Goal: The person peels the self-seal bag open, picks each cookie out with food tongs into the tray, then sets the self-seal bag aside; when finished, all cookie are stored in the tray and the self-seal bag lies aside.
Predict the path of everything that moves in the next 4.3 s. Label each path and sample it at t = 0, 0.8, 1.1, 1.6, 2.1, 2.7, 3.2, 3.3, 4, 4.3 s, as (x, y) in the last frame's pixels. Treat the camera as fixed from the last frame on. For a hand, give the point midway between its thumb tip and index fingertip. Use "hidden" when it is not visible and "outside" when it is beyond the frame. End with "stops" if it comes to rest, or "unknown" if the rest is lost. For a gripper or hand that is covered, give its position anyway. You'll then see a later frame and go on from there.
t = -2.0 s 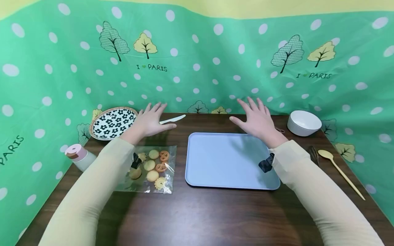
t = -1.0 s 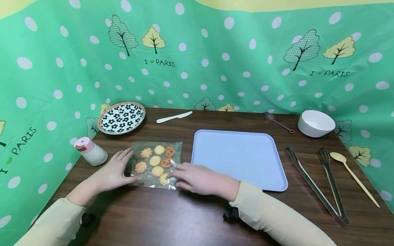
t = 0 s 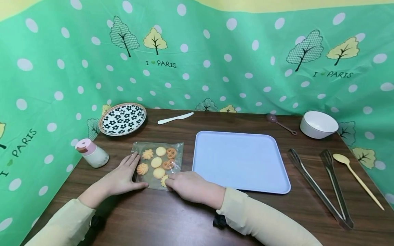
right hand: (178, 190) (184, 180) (183, 165) (189, 167) (184, 156) (193, 154) (193, 172) stops

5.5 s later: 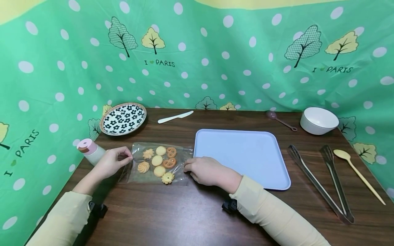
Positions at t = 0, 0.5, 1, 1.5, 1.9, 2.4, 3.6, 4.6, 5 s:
metal food tongs: (326, 181) (326, 181) (326, 181) (326, 181) (323, 179) (295, 158) (198, 160) stops
right hand: (192, 174) (193, 174) (237, 173) (339, 174) (337, 181) (307, 165) (207, 162) stops

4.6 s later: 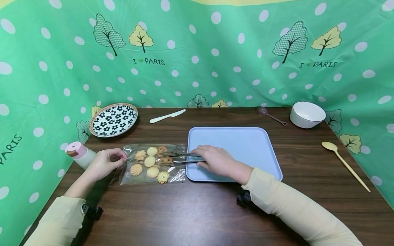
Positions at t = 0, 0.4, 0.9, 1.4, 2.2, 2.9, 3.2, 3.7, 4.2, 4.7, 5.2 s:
metal food tongs: (190, 159) (192, 158) (191, 158) (200, 156) (227, 141) (218, 147) (207, 156) (191, 157) (185, 155) (185, 158) (180, 156)
brown pretzel-shaped cookie: (165, 161) (169, 159) (168, 159) (173, 158) (205, 135) (204, 138) stops
right hand: (199, 160) (202, 159) (200, 160) (206, 158) (235, 142) (227, 148) (216, 158) (202, 159) (196, 157) (196, 159) (190, 158)

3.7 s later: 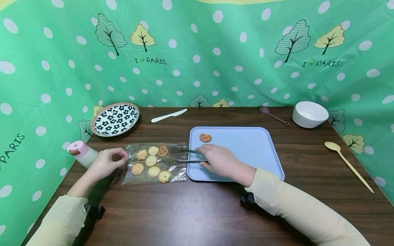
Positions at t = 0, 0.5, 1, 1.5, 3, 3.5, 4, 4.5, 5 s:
metal food tongs: (192, 156) (186, 155) (187, 158) (181, 156) (243, 151) (249, 147) (222, 155) (197, 163) (194, 167)
brown pretzel-shaped cookie: (163, 150) (162, 149) (159, 155) (160, 154) (217, 141) (225, 136) stops
right hand: (203, 158) (198, 157) (197, 159) (191, 158) (251, 154) (258, 149) (230, 157) (206, 164) (203, 167)

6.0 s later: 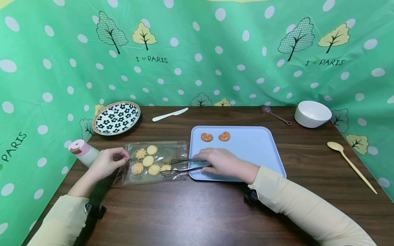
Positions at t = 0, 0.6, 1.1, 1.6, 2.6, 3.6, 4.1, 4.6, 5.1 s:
metal food tongs: (193, 165) (202, 161) (231, 151) (264, 144) (239, 149) (187, 163) (182, 166) (184, 165) (198, 160)
yellow flower-shaped cookie: (166, 169) (172, 164) (201, 148) (238, 135) stops
round pale cookie: (154, 169) (154, 169) (154, 169) (154, 169) (154, 169) (154, 169) (155, 168) (156, 166) (169, 160)
right hand: (203, 166) (210, 163) (242, 154) (275, 149) (251, 153) (195, 164) (191, 166) (192, 166) (206, 162)

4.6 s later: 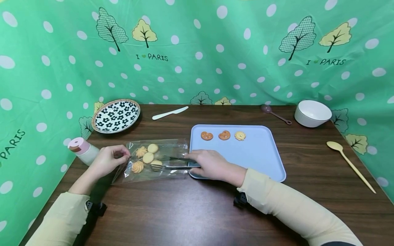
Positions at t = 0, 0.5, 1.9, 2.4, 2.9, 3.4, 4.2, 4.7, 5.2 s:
metal food tongs: (184, 163) (199, 159) (232, 153) (207, 157) (184, 155) (175, 156) (182, 156) (204, 153) (235, 154)
round pale cookie: (156, 165) (169, 159) (208, 148) stops
round pale cookie: (148, 158) (148, 158) (148, 158) (148, 158) (148, 158) (149, 156) (157, 158) (177, 152) (207, 148)
right hand: (192, 165) (207, 161) (242, 157) (215, 160) (193, 158) (183, 158) (191, 159) (214, 157) (246, 158)

